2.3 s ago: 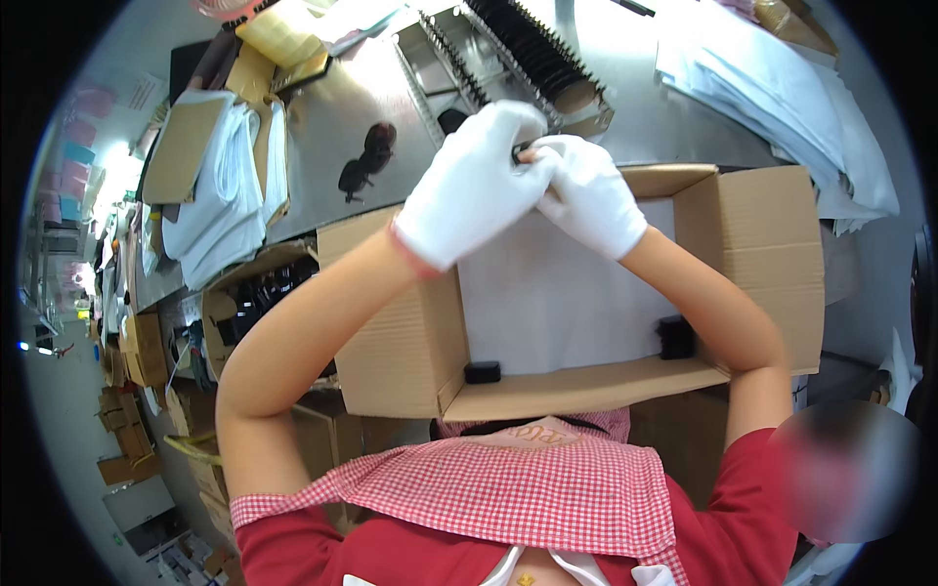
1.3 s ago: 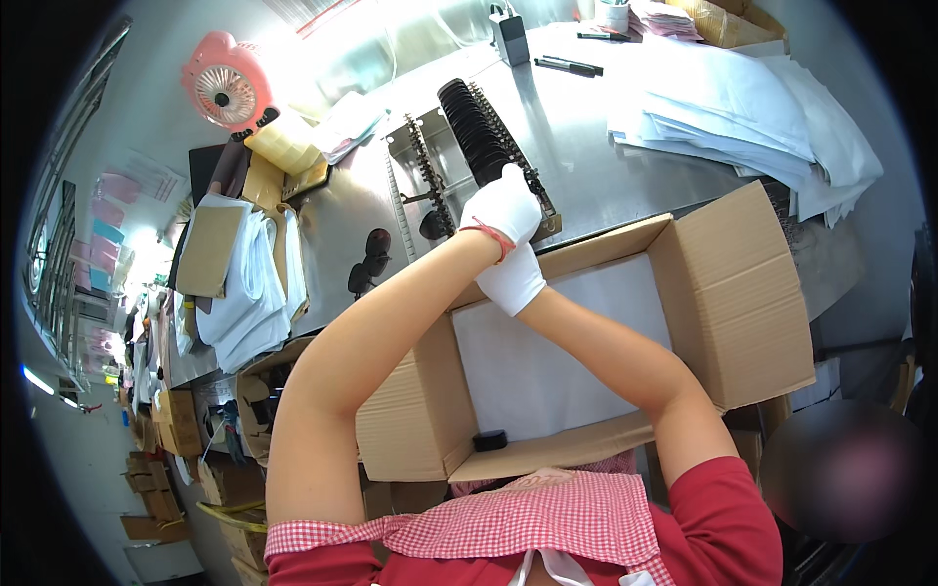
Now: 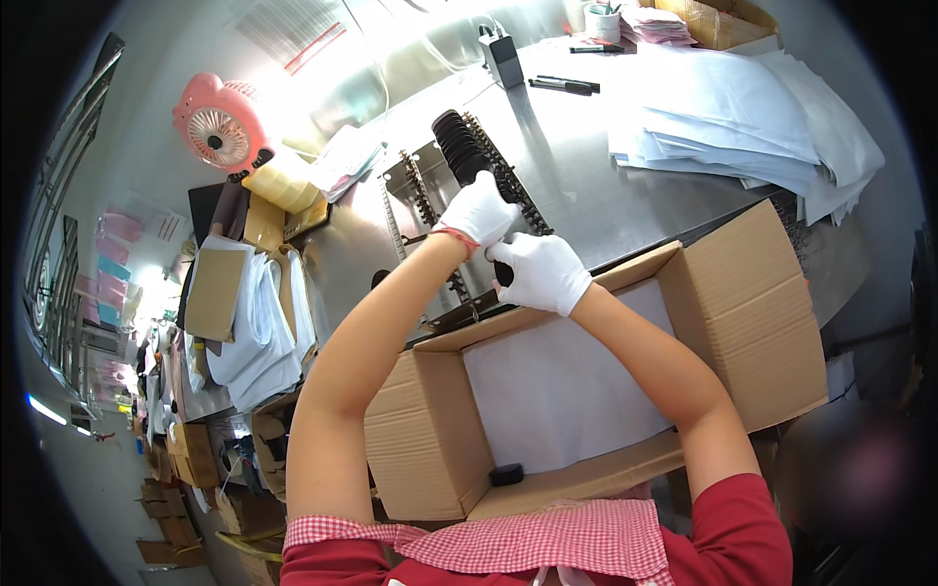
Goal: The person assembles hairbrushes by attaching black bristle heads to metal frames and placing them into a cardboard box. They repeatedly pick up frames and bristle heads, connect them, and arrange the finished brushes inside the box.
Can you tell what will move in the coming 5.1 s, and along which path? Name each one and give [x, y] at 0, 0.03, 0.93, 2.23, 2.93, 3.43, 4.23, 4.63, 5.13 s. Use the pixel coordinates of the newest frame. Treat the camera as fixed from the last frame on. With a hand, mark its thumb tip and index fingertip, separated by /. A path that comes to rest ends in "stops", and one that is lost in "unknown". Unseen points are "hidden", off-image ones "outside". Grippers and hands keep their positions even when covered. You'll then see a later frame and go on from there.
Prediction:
stack of dark lenses: [503, 272] [502, 274] [472, 278] [480, 274] [491, 250] [477, 219] [479, 247] [485, 222] [493, 376]
left hand: [516, 208]/[483, 192] [515, 206]/[486, 192] [489, 272]/[485, 256] [460, 281]/[463, 276] [492, 167]/[467, 161] [477, 214]/[471, 213] [452, 132]/[442, 124] [426, 164]/[420, 164] [521, 377]/[515, 339]
right hand: [499, 281]/[497, 258] [499, 282]/[496, 259] [471, 329]/[470, 228] [470, 294]/[462, 250] [482, 263]/[480, 236] [457, 244]/[478, 177] [475, 262]/[472, 228] [466, 236]/[480, 194] [507, 417]/[473, 334]

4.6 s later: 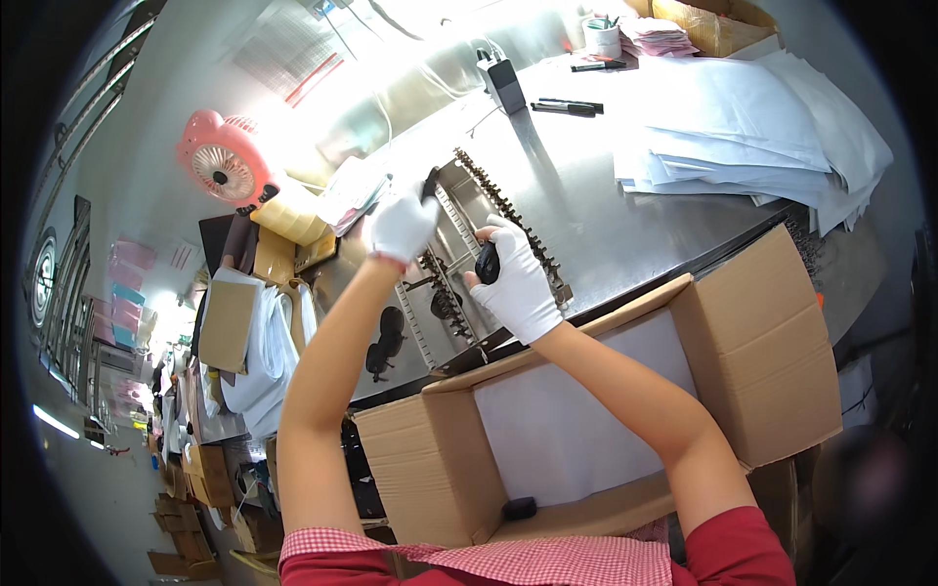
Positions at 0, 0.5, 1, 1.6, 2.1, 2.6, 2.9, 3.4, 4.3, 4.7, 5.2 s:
metal lens rack: [463, 264] [463, 264] [463, 264] [463, 264] [463, 264] [463, 264] [463, 264] [463, 264] [389, 251] [304, 373] [300, 415]
stack of dark lenses: [487, 264] [501, 418] [528, 499] [521, 501] stops
left hand: [426, 203]/[421, 202] [525, 424]/[520, 382] [545, 510]/[552, 495] [566, 472]/[559, 456] [543, 481]/[523, 451] [402, 478]/[391, 459] [466, 482]/[458, 463] [482, 547]/[488, 532] [365, 387]/[257, 370] [280, 446]/[219, 414] [289, 459]/[244, 430]
right hand: [469, 278]/[480, 235] [514, 458]/[476, 382] outside outside outside outside outside outside [358, 381]/[410, 332] [377, 403]/[420, 401] [333, 408]/[359, 410]

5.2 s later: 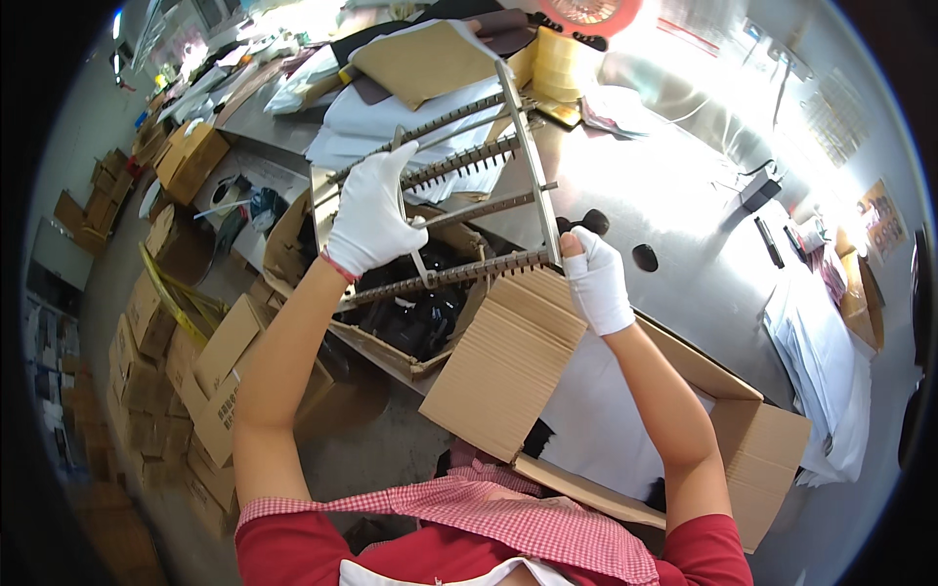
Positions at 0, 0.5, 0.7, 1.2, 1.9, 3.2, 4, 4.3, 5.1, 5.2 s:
metal lens rack: [437, 193] [434, 197] [398, 195] [421, 232] [403, 253] outside hidden hidden hidden hidden
thin metal rods: hidden hidden hidden [580, 320] [833, 409] hidden hidden hidden hidden hidden
left hand: [414, 219]/[412, 146] [421, 210]/[416, 144] [383, 211]/[379, 151] [390, 245]/[403, 178] [358, 264]/[386, 195] [571, 515]/[605, 526] [579, 520]/[603, 527] stops
right hand: [559, 235]/[567, 258] [559, 225]/[559, 231] [647, 199]/[643, 203] [546, 183]/[538, 176] [878, 468]/[878, 461] outside unknown

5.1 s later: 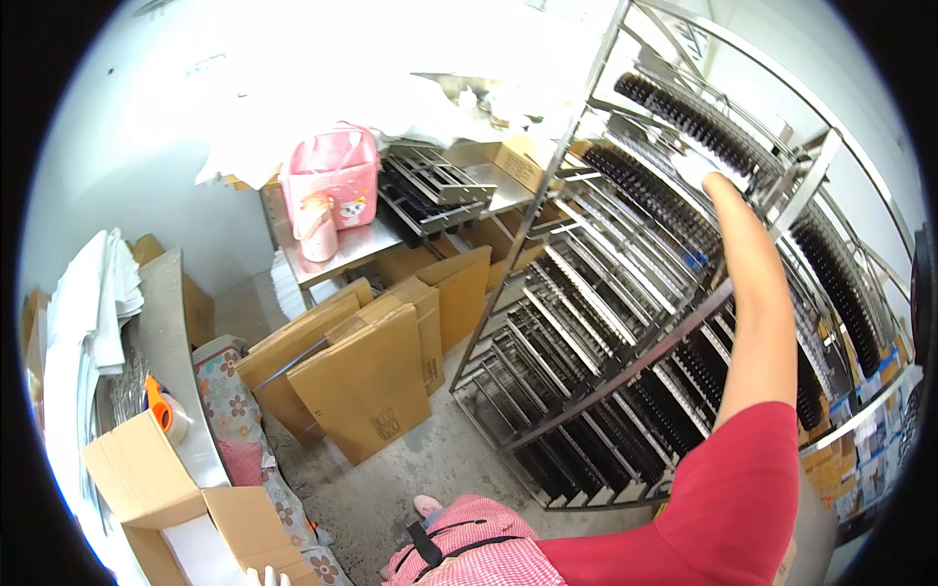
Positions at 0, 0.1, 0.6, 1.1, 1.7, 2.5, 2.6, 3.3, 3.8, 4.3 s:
metal rack with four rows of lenses: [667, 190] [633, 174] [290, 541] hidden hidden hidden hidden hidden hidden hidden
left hand: outside/[282, 580] outside/[281, 582] outside/[242, 584] unknown
right hand: [658, 154]/[680, 143] [638, 154]/[661, 147] [324, 408]/[320, 411] unknown

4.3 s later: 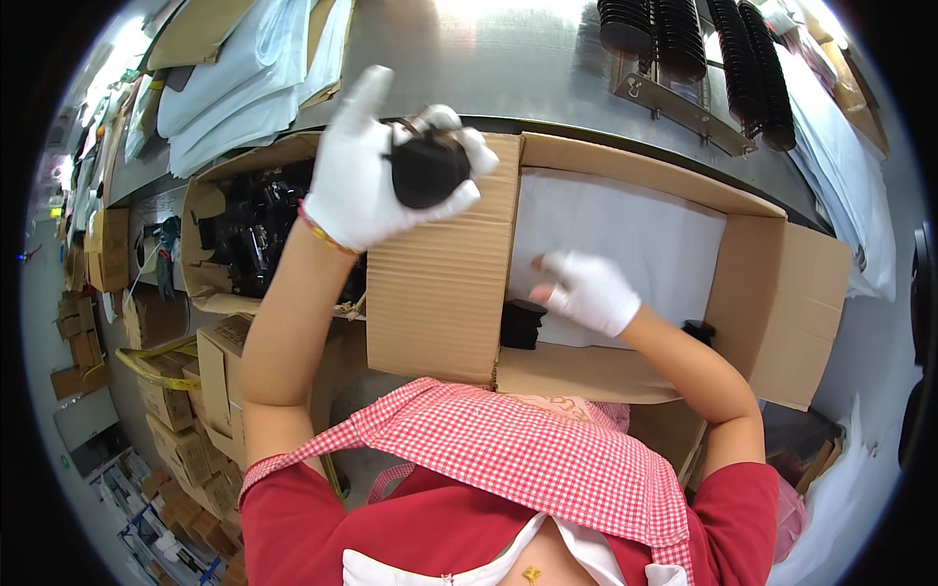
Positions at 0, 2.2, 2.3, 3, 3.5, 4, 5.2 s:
dark lenses with clips: [429, 167] [595, 292] [600, 310] [584, 280] hidden hidden hidden
left hand: [384, 74]/[448, 121] [607, 306]/[604, 305] [611, 314]/[605, 312] [573, 278]/[561, 273] [558, 329]/[529, 306] [561, 320]/[528, 289] [690, 130]/[664, 95]
right hand: [532, 290]/[544, 267] [595, 250]/[612, 261] [595, 253]/[608, 274] [529, 133]/[527, 111] [597, 241]/[591, 211] [762, 131]/[775, 117] [748, 138]/[756, 104]

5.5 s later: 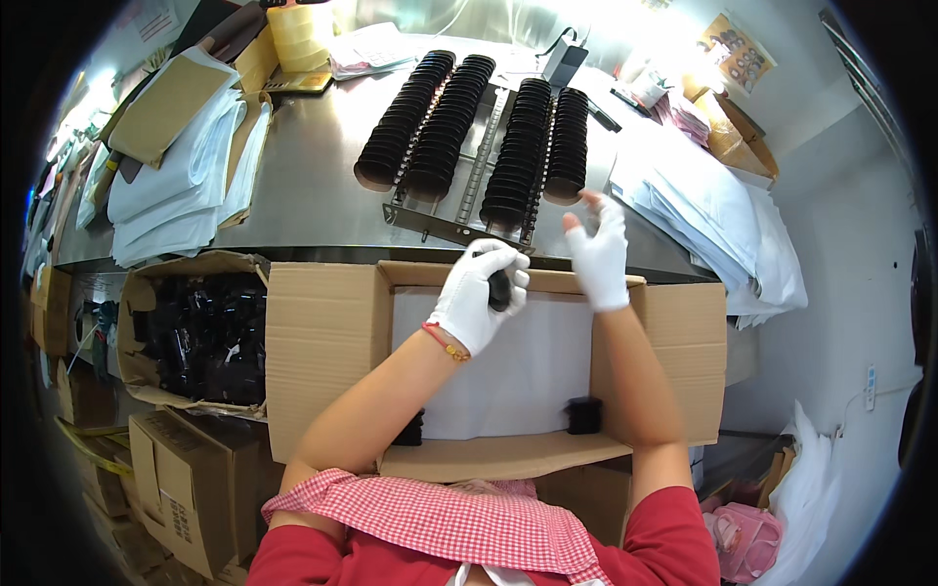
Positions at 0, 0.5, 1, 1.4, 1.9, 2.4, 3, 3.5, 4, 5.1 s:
stack of dark lenses: [500, 289] [510, 233] [503, 237] [502, 242] [514, 243] [516, 236] [498, 257] [515, 244] [499, 237] [499, 239]
left hand: [513, 250]/[512, 249] [512, 244]/[510, 243] [521, 233]/[522, 233] [521, 239]/[513, 237] [514, 254]/[514, 250] [517, 250]/[518, 244] [510, 217]/[507, 222] [518, 255]/[515, 247] [519, 230]/[517, 221] [531, 241]/[513, 219]
right hand: [560, 225]/[584, 196] [548, 189]/[558, 154] [568, 188]/[565, 155] [572, 173]/[589, 152] [552, 152]/[560, 123] [554, 148]/[554, 119] [544, 170]/[547, 151] [547, 114]/[550, 90] [572, 114]/[569, 90] [576, 102]/[571, 84]

